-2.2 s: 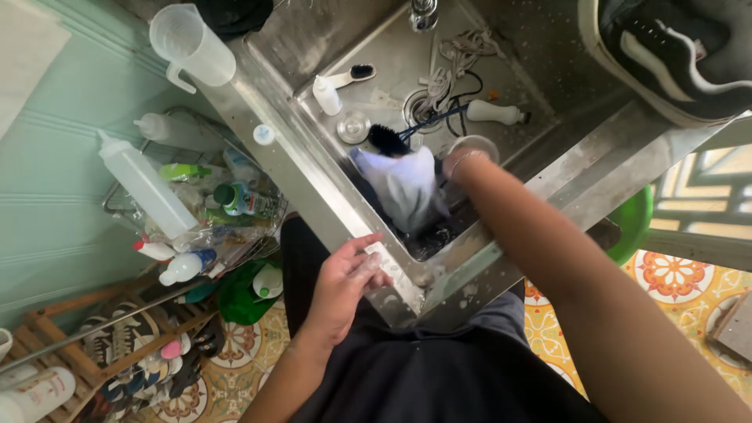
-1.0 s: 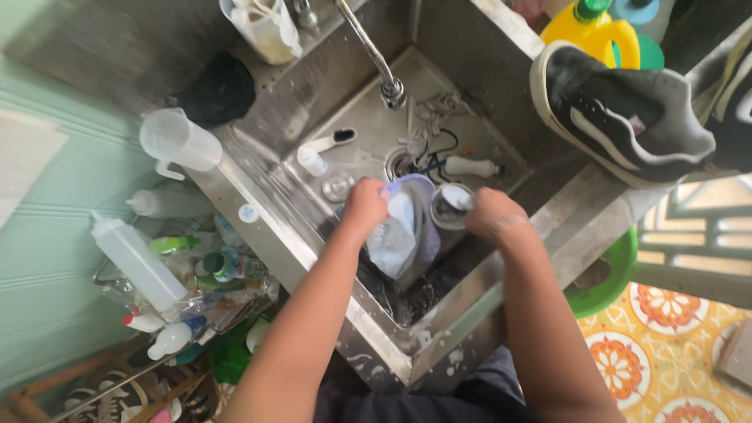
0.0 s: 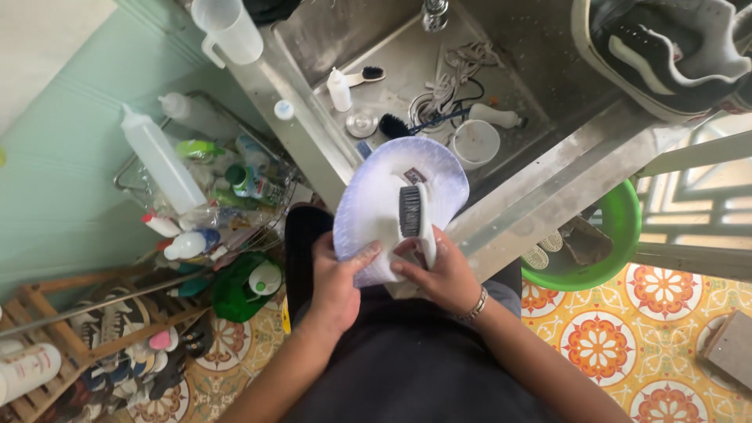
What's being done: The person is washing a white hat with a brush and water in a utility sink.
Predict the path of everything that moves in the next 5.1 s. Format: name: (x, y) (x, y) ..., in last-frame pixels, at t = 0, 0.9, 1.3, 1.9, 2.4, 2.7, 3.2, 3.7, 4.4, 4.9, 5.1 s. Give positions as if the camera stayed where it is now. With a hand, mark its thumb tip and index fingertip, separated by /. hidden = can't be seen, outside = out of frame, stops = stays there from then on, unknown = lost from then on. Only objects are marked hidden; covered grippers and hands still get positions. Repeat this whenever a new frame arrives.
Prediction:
white and lavender bucket hat: (390, 211) (409, 230) (411, 228) (412, 228) (413, 228) (409, 229) (408, 232) (424, 221) (402, 234) (400, 238) (396, 243)
white scrub brush with dark bristles: (416, 221) (427, 254) (417, 259) (424, 253) (440, 244) (442, 245) (436, 270) (399, 296) (484, 150) (483, 141) (483, 138)
left hand: (371, 246)/(357, 229) (398, 279)/(399, 245) (405, 282)/(412, 267) (409, 285)/(419, 273) (407, 288)/(420, 280) (404, 286)/(416, 261) (398, 285)/(407, 252) (411, 300)/(424, 289) (371, 283)/(366, 231) (348, 234)/(359, 228) (350, 230)/(364, 210)
right hand: (394, 265)/(403, 246) (435, 277)/(434, 249) (432, 283)/(431, 250) (435, 280)/(434, 250) (442, 276)/(443, 242) (448, 278)/(449, 245) (450, 288)/(445, 257) (430, 299)/(419, 270) (501, 163)/(496, 151) (476, 164)/(473, 152) (499, 153)/(495, 142)

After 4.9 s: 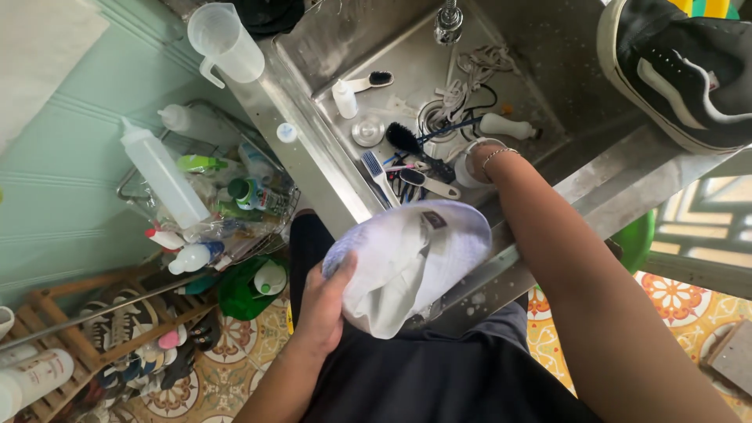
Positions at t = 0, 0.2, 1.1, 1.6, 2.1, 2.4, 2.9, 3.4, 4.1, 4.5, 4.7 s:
white and lavender bucket hat: (404, 261) (400, 270) (427, 257) (418, 271) (419, 277) (420, 276) (422, 269) (419, 277) (399, 276) (430, 258) (426, 246)
white scrub brush with dark bristles: (491, 154) (491, 150) (399, 289) (430, 264) (441, 267) (435, 268) (400, 299) (439, 243) (482, 187) (473, 160) (434, 140)
left hand: (352, 257)/(363, 249) (353, 258)/(368, 234) (376, 247)/(396, 238) (379, 253)/(399, 245) (379, 256)/(402, 248) (379, 258)/(400, 248) (379, 258)/(395, 253) (394, 280)/(413, 263) (362, 269)/(378, 253) (367, 254)/(375, 234) (407, 273)/(408, 248)
right hand: (484, 174)/(480, 161) (507, 167)/(503, 154) (420, 309)/(428, 290) (451, 275)/(463, 260) (447, 299)/(444, 275) (440, 300)/(447, 281) (435, 299)/(438, 278) (449, 270)/(460, 252) (464, 222)/(480, 198) (472, 204)/(468, 207) (437, 187)/(431, 192)

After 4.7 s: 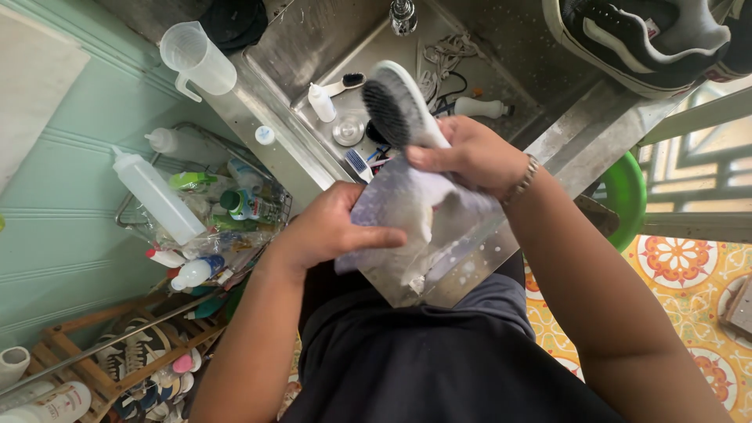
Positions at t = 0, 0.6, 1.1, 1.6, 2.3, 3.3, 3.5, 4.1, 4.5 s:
white and lavender bucket hat: (414, 214) (381, 231) (388, 233) (408, 216) (402, 221) (394, 225) (390, 231) (387, 221) (380, 224)
white scrub brush with dark bristles: (403, 110) (436, 132) (449, 140) (463, 212) (437, 225) (387, 273) (456, 217) (403, 315) (382, 327)
left hand: (399, 242)/(398, 220) (350, 255)/(347, 224) (356, 261)/(364, 237) (416, 242)/(419, 212) (397, 256)/(402, 225) (381, 277)/(382, 245) (371, 270)/(377, 240) (367, 263)/(365, 235) (358, 262)/(312, 219)
right hand: (414, 154)/(410, 162) (464, 149)/(461, 144) (466, 150)/(459, 140) (482, 234)/(486, 202) (438, 262)/(440, 235) (413, 288)/(413, 261) (453, 245)/(466, 223) (413, 284)/(411, 268) (399, 289)/(384, 281)

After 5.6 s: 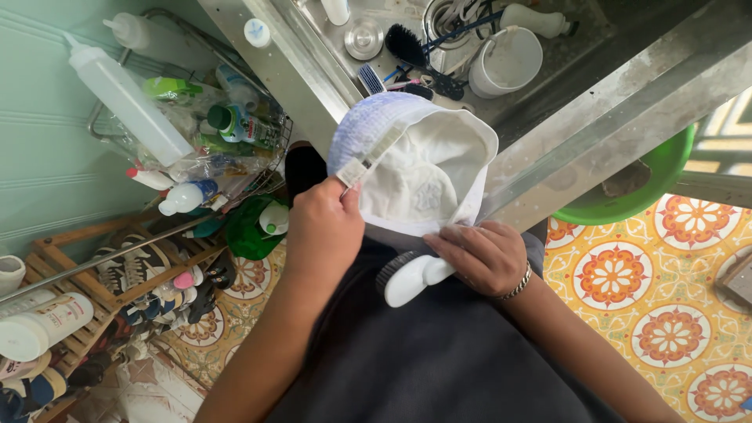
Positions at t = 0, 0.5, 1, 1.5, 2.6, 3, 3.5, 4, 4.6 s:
white and lavender bucket hat: (414, 168) (393, 159) (374, 159) (343, 155) (432, 215) (447, 192) (426, 217) (418, 217) (463, 196)
white scrub brush with dark bristles: (411, 277) (449, 255) (490, 61) hidden (455, 154) (411, 216) (436, 174) (463, 111) (508, 102)
left hand: (358, 183)/(354, 186) (341, 194)/(348, 187) (318, 201)/(344, 192) (267, 183)/(278, 168) (404, 182)/(422, 203) (395, 182)/(411, 205) (394, 187)/(418, 196) (414, 178)/(438, 188) (443, 215)/(419, 202)
right hand: (441, 256)/(430, 237) (462, 247)/(461, 228) (514, 70)/(516, 62) (492, 72)/(500, 58) (464, 175)/(473, 152) (437, 236)/(429, 208) (460, 192)/(468, 166) (448, 173)/(462, 129) (508, 160)/(466, 161)

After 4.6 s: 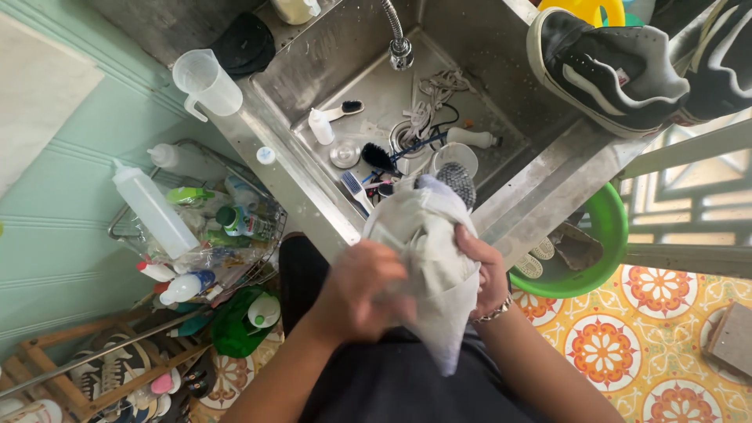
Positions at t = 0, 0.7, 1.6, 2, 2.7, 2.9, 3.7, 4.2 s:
white and lavender bucket hat: (428, 261) (379, 240) (399, 275) (418, 235) (427, 262) (420, 242) (438, 235) (423, 207)
white scrub brush with dark bristles: (456, 188) (440, 234) (470, 235) (542, 198) (532, 195) (551, 200) (528, 193) (525, 263)
left hand: (409, 275)/(389, 265) (375, 250)/(356, 263) (346, 217)/(371, 215) (359, 240)/(359, 224) (364, 263)/(357, 253) (344, 252)/(345, 245) (409, 290)/(411, 260) (362, 204)/(344, 215)
right hand: (463, 231)/(431, 233) (425, 267)/(424, 261) (446, 308)/(440, 269) (481, 221)/(498, 212) (483, 249)/(499, 234) (489, 243)/(506, 233) (498, 219)/(478, 203) (485, 244)/(494, 232)

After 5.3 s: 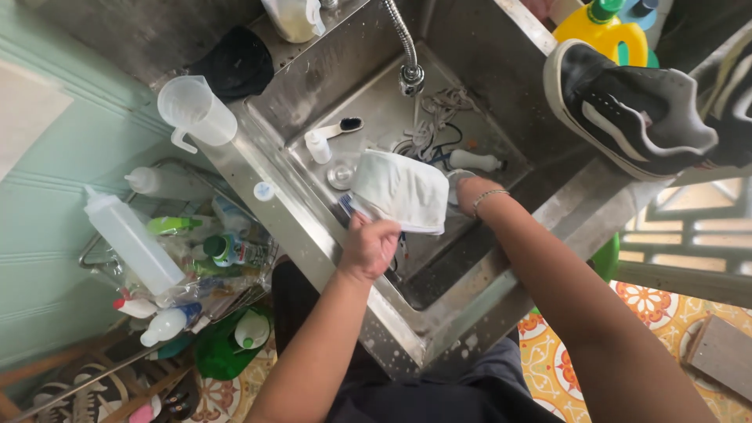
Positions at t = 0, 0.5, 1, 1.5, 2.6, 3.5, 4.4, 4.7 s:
white and lavender bucket hat: (399, 192) (406, 187) (399, 168) (400, 168) (396, 163) (414, 164) (411, 163) (399, 162)
white scrub brush with dark bristles: (458, 181) (465, 184) (428, 198) (454, 163) (411, 206) (468, 172) (479, 161) (482, 157)
left hand: (394, 224)/(390, 181) (350, 182)/(386, 160) (391, 171)/(415, 165) (386, 170)/(416, 156) (375, 171)/(408, 161) (378, 158)/(407, 143) (391, 164)/(412, 152) (380, 159)/(404, 147)
right hand: (468, 193)/(467, 193) (480, 200)/(481, 199) (438, 220)/(438, 192) (454, 181)/(467, 166) (419, 225)/(422, 204) (482, 186)/(473, 167) (453, 200)/(451, 193) (499, 181)/(495, 157)

